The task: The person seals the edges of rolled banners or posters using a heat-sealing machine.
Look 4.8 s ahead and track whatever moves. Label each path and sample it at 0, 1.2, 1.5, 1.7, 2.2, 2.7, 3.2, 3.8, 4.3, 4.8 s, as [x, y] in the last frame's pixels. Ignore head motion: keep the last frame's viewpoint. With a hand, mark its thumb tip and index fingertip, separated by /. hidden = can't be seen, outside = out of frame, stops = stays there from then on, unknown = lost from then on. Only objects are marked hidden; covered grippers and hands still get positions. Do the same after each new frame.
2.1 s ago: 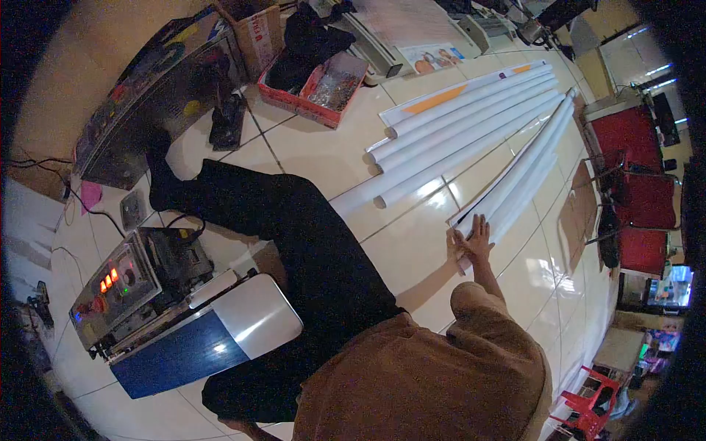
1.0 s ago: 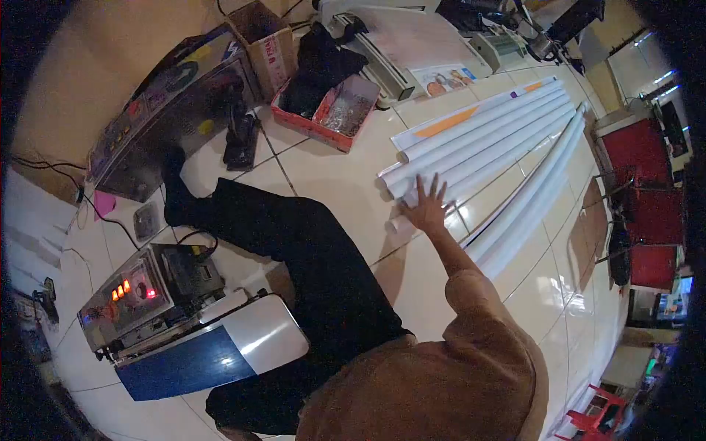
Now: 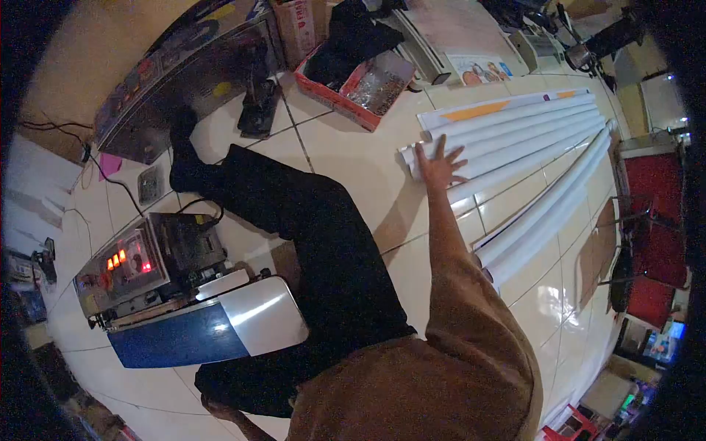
rolled white banner with orange, teal and purple print: [524, 143] [525, 176] [518, 169] [518, 172] [503, 199] [347, 325] [348, 329] [343, 340] [362, 315] [406, 260]
left hand: [208, 401]/[204, 393] [290, 336]/[284, 327] [330, 341]/[329, 328] [327, 342]/[326, 328] [324, 318]/[293, 290] [220, 335]/[223, 331] [202, 340]/[198, 331] [203, 353]/[200, 342] [207, 343]/[205, 337] [223, 296]/[225, 292]
right hand: [417, 147]/[445, 137] [471, 201]/[489, 202] [456, 195]/[455, 193] [456, 190]/[451, 188] [430, 238]/[416, 228] [312, 364]/[302, 362] [241, 344]/[226, 328] [228, 349]/[224, 335] [284, 318]/[282, 306] [362, 253]/[361, 247]

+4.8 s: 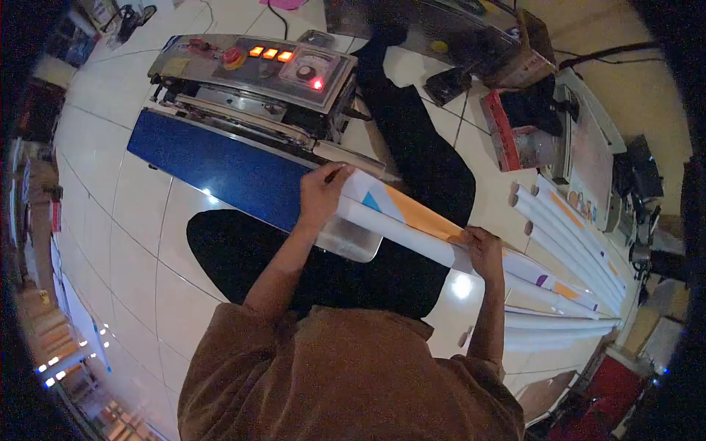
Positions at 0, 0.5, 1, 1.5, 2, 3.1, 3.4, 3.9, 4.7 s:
rolled white banner with orange, teal and purple print: [491, 262] [479, 257] [486, 263] [485, 253] [475, 250] [431, 228] [432, 229] [443, 226] [421, 213]
left hand: [349, 169]/[348, 169] [350, 163]/[344, 158] [346, 168]/[343, 166] [353, 166]/[348, 161] [334, 166]/[326, 165] [356, 193]/[342, 168] [375, 200]/[354, 167] [375, 193]/[354, 160] [379, 200]/[361, 165]
right hand: [465, 235]/[464, 231] [450, 218]/[450, 217] [365, 180]/[367, 173] [448, 219]/[448, 215] [444, 207]/[441, 205] [384, 170]/[390, 172] [372, 166]/[385, 169] [432, 201]/[432, 196] [417, 182]/[418, 183]

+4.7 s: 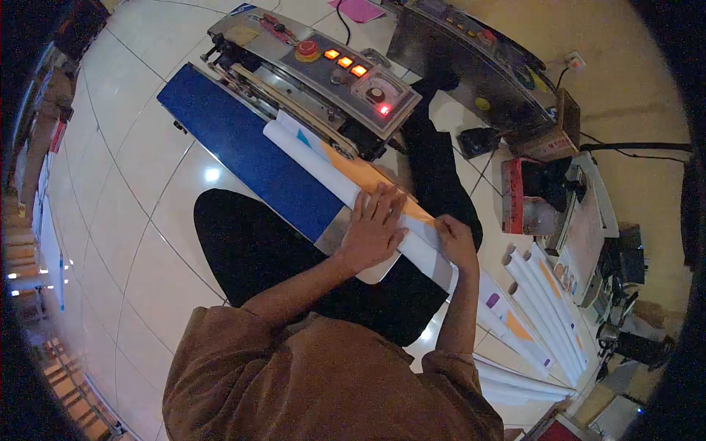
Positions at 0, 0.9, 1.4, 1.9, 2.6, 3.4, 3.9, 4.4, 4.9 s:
rolled white banner with orange, teal and purple print: [436, 251] [434, 253] [423, 245] [420, 239] [390, 218] [408, 238] [396, 228] [398, 221] [389, 218]
left hand: [404, 231]/[398, 195] [407, 233]/[398, 192] [402, 232]/[399, 197] [396, 233]/[388, 202] [233, 101]/[224, 93] [215, 82]/[211, 80] [213, 81]/[205, 75] [399, 224]/[384, 185] [398, 218]/[377, 178]
right hand: [438, 223]/[437, 225] [459, 262]/[459, 254] [455, 247]/[458, 250] [456, 246]/[458, 248] [451, 241]/[452, 242] [458, 255]/[459, 247] [453, 248]/[453, 246] [451, 241]/[451, 243] [455, 258]/[458, 248]

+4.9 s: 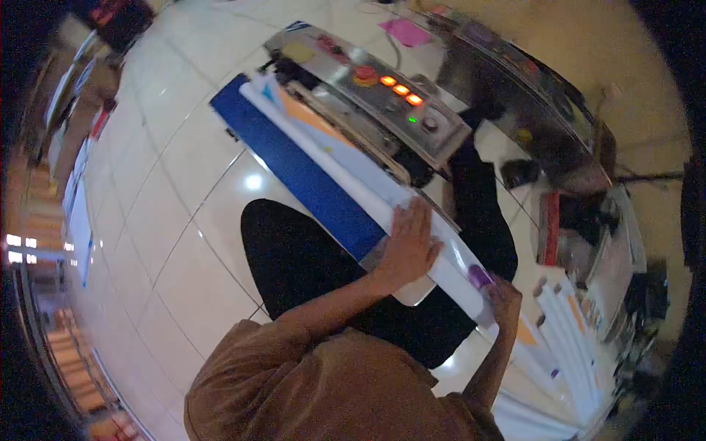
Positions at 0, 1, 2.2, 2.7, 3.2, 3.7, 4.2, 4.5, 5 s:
rolled white banner with orange, teal and purple print: [432, 245] [436, 235] [422, 229] [406, 213] [400, 215] [393, 208] [385, 201] [379, 193] [368, 185]
left hand: [441, 246]/[426, 206] [458, 269]/[449, 227] [460, 295]/[467, 268] [448, 291]/[461, 271] [446, 306]/[457, 273] [463, 320]/[478, 288] [457, 312]/[472, 281] [457, 311]/[472, 278] [460, 301]/[467, 262]

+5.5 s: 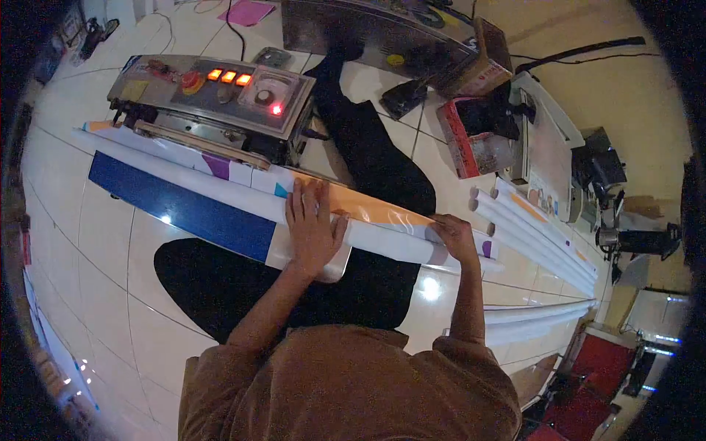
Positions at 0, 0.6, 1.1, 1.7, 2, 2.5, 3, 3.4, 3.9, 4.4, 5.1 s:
rolled white banner with orange, teal and purple print: [232, 180] [215, 178] [209, 172] [190, 166] [181, 163] [172, 161] [164, 157] [155, 153] [150, 150] [145, 149] [136, 147]
left hand: [345, 217]/[323, 183] [351, 228]/[342, 201] [351, 237]/[353, 218] [355, 234]/[355, 214] [358, 237]/[354, 215] [358, 238]/[354, 215] [352, 222]/[336, 187] [352, 223]/[337, 189] [351, 222]/[340, 190] [347, 227]/[350, 202] [347, 232]/[352, 209]
right hand: [434, 225]/[432, 218] [423, 220]/[424, 220] [425, 218]/[426, 221] [419, 226]/[423, 218] [420, 226]/[424, 218] [422, 221]/[423, 218] [431, 217]/[432, 219] [480, 221]/[485, 233] [393, 213]/[392, 195] [466, 236]/[465, 235] [457, 229]/[458, 224]

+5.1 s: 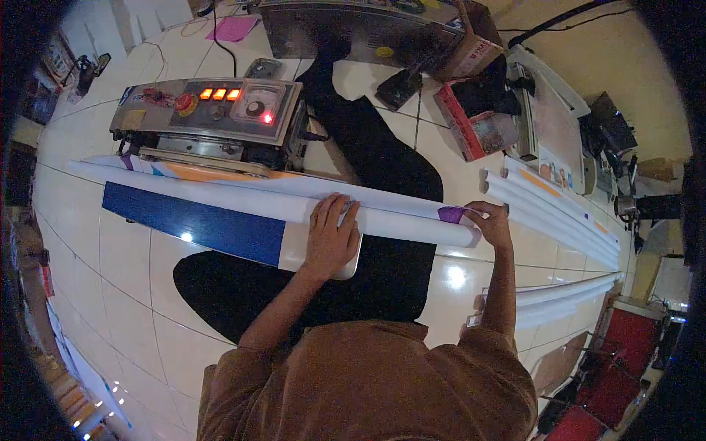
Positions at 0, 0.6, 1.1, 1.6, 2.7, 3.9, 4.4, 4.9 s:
rolled white banner with orange, teal and purple print: [141, 172] [129, 172] [123, 181] [113, 189] [113, 187] [108, 187] [98, 187] [84, 191]
left hand: [353, 227]/[355, 205] [359, 243]/[349, 218] [298, 233]/[287, 211] [196, 202]/[183, 196] [175, 194]/[164, 184] [155, 188]/[147, 180] [150, 185]/[142, 177] [152, 191]/[145, 180]
right hand: [467, 213]/[468, 208] [448, 210]/[446, 210] [437, 206]/[441, 212] [425, 202]/[425, 202] [391, 195]/[390, 197] [363, 189]/[367, 192] [347, 187]/[353, 189] [327, 220]/[326, 208]

